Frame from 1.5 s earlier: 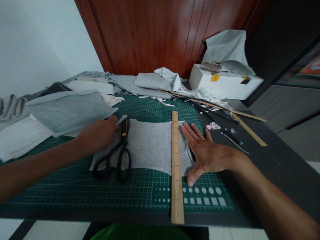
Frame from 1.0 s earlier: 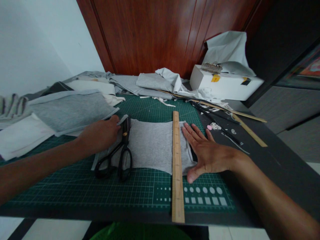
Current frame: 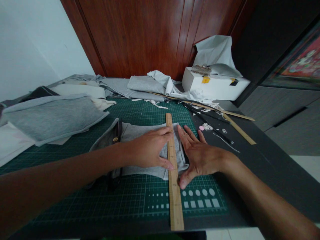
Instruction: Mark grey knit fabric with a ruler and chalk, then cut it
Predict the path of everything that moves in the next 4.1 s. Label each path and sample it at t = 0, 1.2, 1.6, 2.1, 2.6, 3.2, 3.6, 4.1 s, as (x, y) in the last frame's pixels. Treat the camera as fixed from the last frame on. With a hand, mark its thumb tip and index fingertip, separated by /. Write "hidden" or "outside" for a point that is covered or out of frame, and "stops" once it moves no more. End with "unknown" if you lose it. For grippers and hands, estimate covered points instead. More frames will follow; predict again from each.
left hand: (172, 170)/(176, 135) (178, 171)/(178, 134) (179, 171)/(178, 135) (178, 174)/(177, 135) (178, 173)/(178, 135) (177, 173)/(179, 136) (177, 172)/(179, 137) (179, 174)/(178, 136)
right hand: (179, 190)/(174, 129) (180, 187)/(174, 130) (179, 182)/(175, 131) (179, 168)/(176, 133) (185, 172)/(175, 135) (188, 174)/(179, 158) (182, 164)/(185, 163) (187, 174)/(185, 158)

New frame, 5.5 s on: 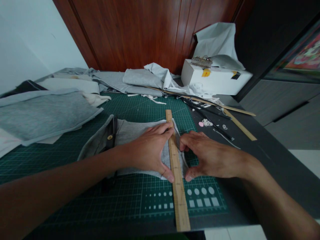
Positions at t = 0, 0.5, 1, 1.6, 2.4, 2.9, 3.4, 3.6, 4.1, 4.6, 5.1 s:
pink tailor's chalk: hidden hidden hidden hidden hidden hidden (209, 153) (209, 153) (209, 153) (209, 153) (154, 128)
left hand: (177, 184)/(177, 131) (179, 179)/(178, 131) (182, 179)/(176, 131) (181, 176)/(174, 129) (179, 173)/(175, 129) (180, 175)/(175, 129) (181, 178)/(174, 129) stops
right hand: (186, 180)/(184, 157) (187, 181)/(184, 156) (175, 150)/(173, 141) (180, 139)/(179, 133) (180, 139)/(179, 131) (179, 140)/(178, 132) (201, 124)/(197, 120) (200, 124)/(196, 123) (209, 132)/(208, 128) (206, 156)/(212, 158) (156, 123)/(162, 131)

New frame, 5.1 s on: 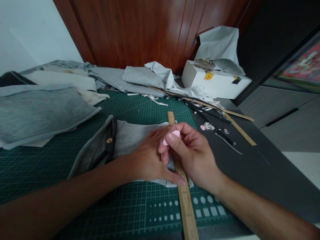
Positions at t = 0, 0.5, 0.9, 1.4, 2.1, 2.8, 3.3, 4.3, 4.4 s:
pink tailor's chalk: (171, 137) (187, 115) (182, 114) (181, 117) (173, 120) (184, 112) (180, 111) (178, 119) (178, 119)
right hand: (168, 129)/(172, 136) (181, 111)/(184, 116) (177, 116)/(179, 114) (177, 120)/(178, 117) (168, 121)/(165, 118) (179, 113)/(172, 114) (176, 106)/(174, 117) (175, 119)/(176, 116) (174, 119)/(177, 117)

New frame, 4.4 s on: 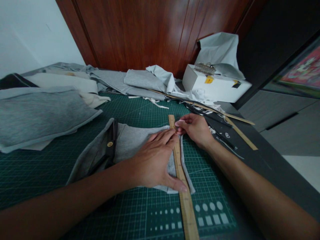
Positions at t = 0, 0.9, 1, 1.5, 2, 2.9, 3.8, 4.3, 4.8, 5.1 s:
pink tailor's chalk: (179, 123) (181, 125) (181, 125) (180, 124) (182, 132) (181, 129) (180, 126) (181, 133) stops
left hand: (191, 196)/(181, 134) (191, 196)/(181, 137) (191, 196)/(182, 137) (190, 196)/(181, 136) (189, 196)/(181, 136) (187, 195)/(180, 136) (190, 198)/(188, 151) (191, 196)/(189, 152) stops
right hand: (175, 123)/(179, 121) (177, 125)/(180, 123) (177, 126)/(180, 124) (178, 124)/(181, 123) (178, 133)/(181, 133) (178, 130)/(179, 129) (179, 128)/(180, 128) (180, 134)/(181, 134) stops

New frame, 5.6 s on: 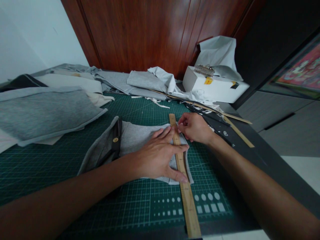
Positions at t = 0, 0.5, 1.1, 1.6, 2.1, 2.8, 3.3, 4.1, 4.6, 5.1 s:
pink tailor's chalk: (181, 125) (179, 120) (177, 129) (185, 129) (185, 134) (183, 134) (184, 138) (185, 143) (186, 148) (182, 133)
right hand: (179, 128)/(179, 126) (178, 122)/(177, 121) (173, 128)/(180, 127) (180, 128)/(188, 127) (179, 133)/(186, 133) (182, 134)/(182, 135) (182, 137)/(182, 138) (184, 143)/(185, 145) (185, 148)/(186, 151) (182, 134)/(180, 134)

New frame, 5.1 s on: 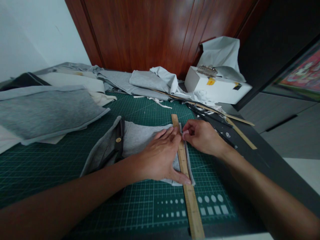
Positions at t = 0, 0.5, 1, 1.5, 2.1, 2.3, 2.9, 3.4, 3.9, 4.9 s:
pink tailor's chalk: (185, 134) (191, 162) (196, 177) (196, 175) (197, 175) (197, 175) (197, 175) (197, 175) (197, 171) (192, 162)
wide wooden ruler: (185, 173) (184, 173) (185, 173) (185, 169) (185, 169) (185, 169) (185, 169) (185, 169) (185, 169) (184, 165)
left hand: (192, 183)/(182, 134) (193, 185)/(187, 142) (192, 181)/(187, 140) (191, 181)/(185, 146) (192, 183)/(191, 148) (192, 183)/(191, 148) (193, 184)/(192, 150) (191, 181)/(188, 144) (191, 183)/(188, 148) (191, 185)/(187, 147)
right hand: (185, 134)/(183, 135) (193, 162)/(187, 160) (203, 180)/(193, 179) (202, 178)/(192, 173) (202, 178)/(192, 171) (202, 178)/(192, 171) (202, 178)/(191, 172) (202, 179)/(192, 175) (201, 175)/(193, 172) (194, 164)/(189, 163)

